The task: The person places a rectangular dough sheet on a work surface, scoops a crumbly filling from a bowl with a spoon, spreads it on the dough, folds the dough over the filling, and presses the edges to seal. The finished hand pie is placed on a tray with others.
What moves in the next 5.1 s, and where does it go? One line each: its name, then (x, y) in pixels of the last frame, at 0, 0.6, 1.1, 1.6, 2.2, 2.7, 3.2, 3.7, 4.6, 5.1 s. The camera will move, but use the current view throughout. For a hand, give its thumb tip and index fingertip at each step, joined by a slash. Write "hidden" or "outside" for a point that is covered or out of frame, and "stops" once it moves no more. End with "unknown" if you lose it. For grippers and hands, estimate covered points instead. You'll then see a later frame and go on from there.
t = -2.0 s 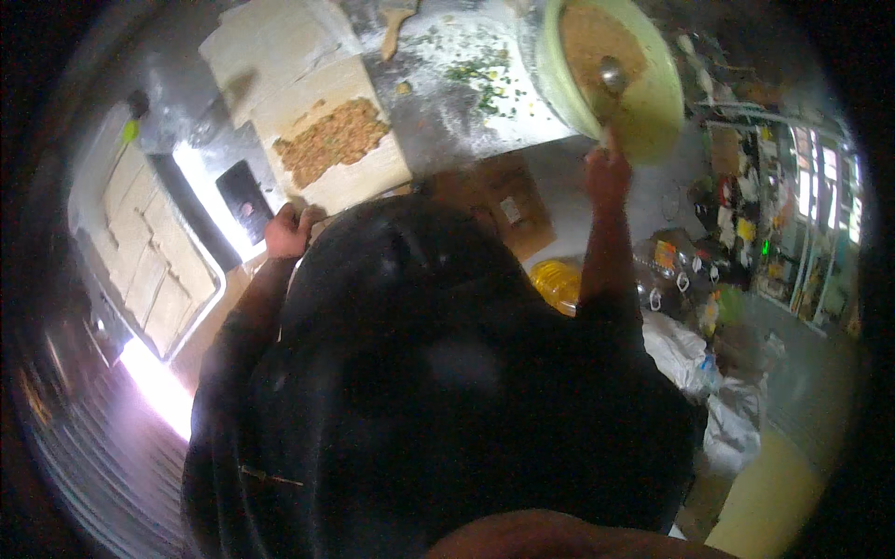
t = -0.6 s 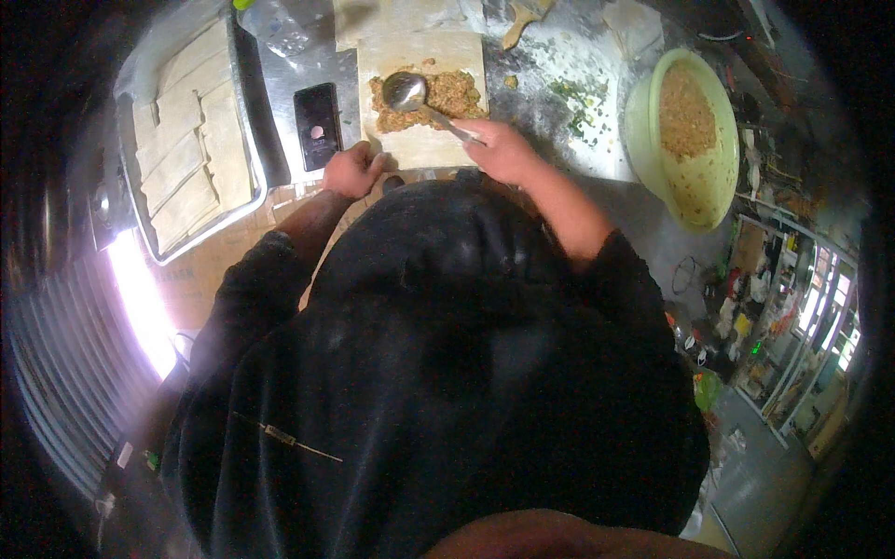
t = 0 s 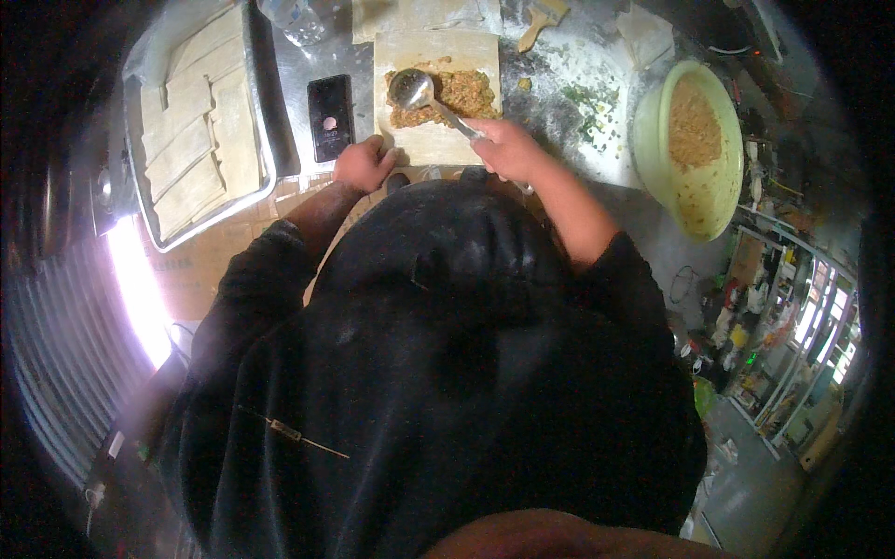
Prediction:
metal spoon: (439, 108) (440, 95) (483, 122) (471, 129) (460, 117) (533, 135) (533, 129) (512, 133) (495, 119) (691, 156)
right hand: (474, 145)/(462, 124) (482, 130)/(459, 105) (519, 172)/(506, 146) (519, 182)/(502, 159) (495, 159)/(488, 135) (546, 182)/(544, 157) (553, 182)/(548, 156) (544, 190)/(534, 162) (519, 174)/(510, 149) (674, 187)/(683, 172)

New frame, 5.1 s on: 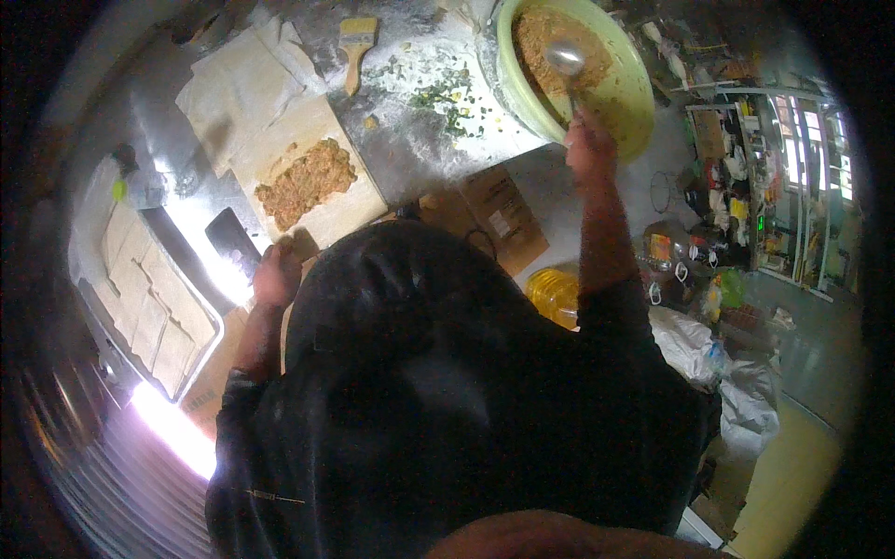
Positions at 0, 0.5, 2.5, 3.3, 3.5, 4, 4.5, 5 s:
metal spoon: (571, 84) (560, 95) hidden (563, 127) (563, 127) hidden hidden hidden
rectangular dough sheet: (309, 182) (309, 183) (302, 174) (297, 164) (300, 179) stops
left hand: (299, 258)/(290, 247) (293, 256)/(284, 253) (304, 190)/(276, 160) (254, 170)/(253, 161) (267, 203)/(265, 195) (323, 198)/(299, 156) (316, 201)/(288, 166) (303, 204)/(278, 173)
right hand: (568, 127)/(568, 106) (566, 122)/(561, 108) (327, 174)/(312, 140) (324, 120)/(309, 109) (343, 143)/(330, 137) (357, 177)/(345, 169) (319, 199)/(303, 157) (335, 180)/(324, 143)

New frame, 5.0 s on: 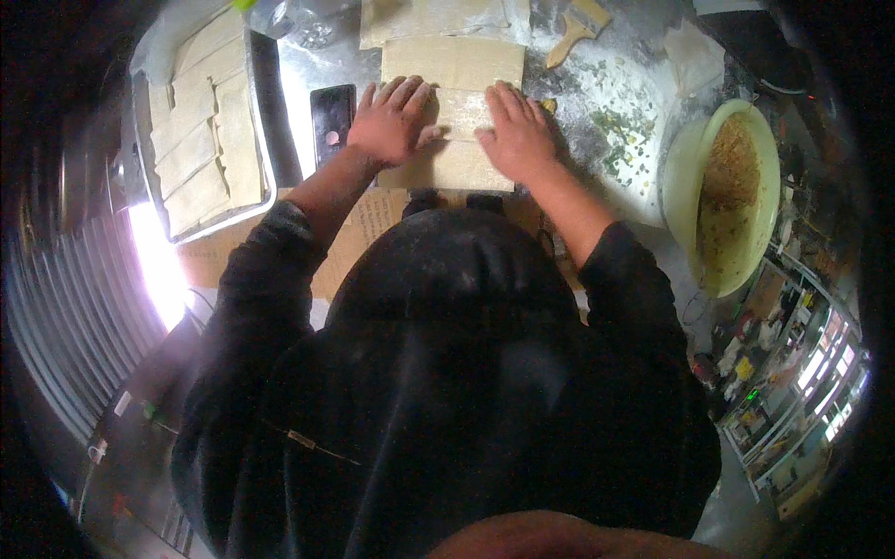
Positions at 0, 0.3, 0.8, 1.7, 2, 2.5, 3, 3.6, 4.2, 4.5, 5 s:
rectangular dough sheet: (453, 115) (455, 114) (452, 151) (446, 190) (398, 170) (217, 123) (201, 81) (183, 78) (183, 78) hidden hidden
left hand: (435, 131)/(428, 85) (436, 117)/(430, 99) (391, 151)/(390, 132) (399, 197)/(400, 192) (350, 176)/(359, 160) (191, 140)/(195, 128) (172, 105)/(173, 100) (216, 130)/(195, 115) (350, 148)/(340, 122) (419, 209)/(430, 202) (491, 190)/(491, 183)
right hand: (479, 131)/(493, 89) (490, 131)/(500, 110) (522, 154)/(527, 136) (493, 191)/(486, 172) (446, 175)/(441, 158) (249, 105)/(254, 93) (295, 111)/(307, 97) (497, 244)/(504, 238) (524, 326)/(526, 327) (524, 312)/(523, 315) (530, 354)/(526, 358)

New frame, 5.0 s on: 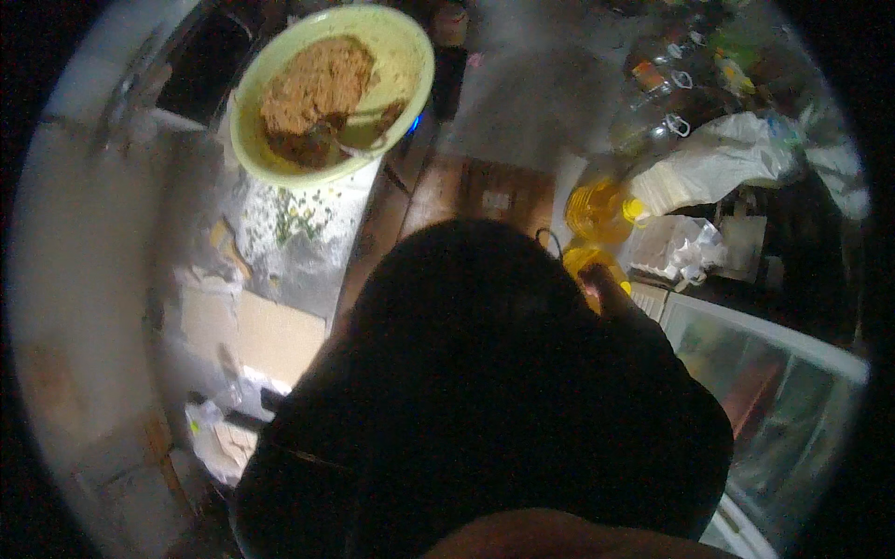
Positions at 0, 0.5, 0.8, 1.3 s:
left hand: (359, 310)/(358, 305) (368, 257)/(362, 259) (400, 253)/(376, 257) (433, 275)/(402, 277)
right hand: (581, 273)/(588, 277) (553, 176)/(558, 177) (538, 143)/(542, 142) (503, 137)/(498, 131)

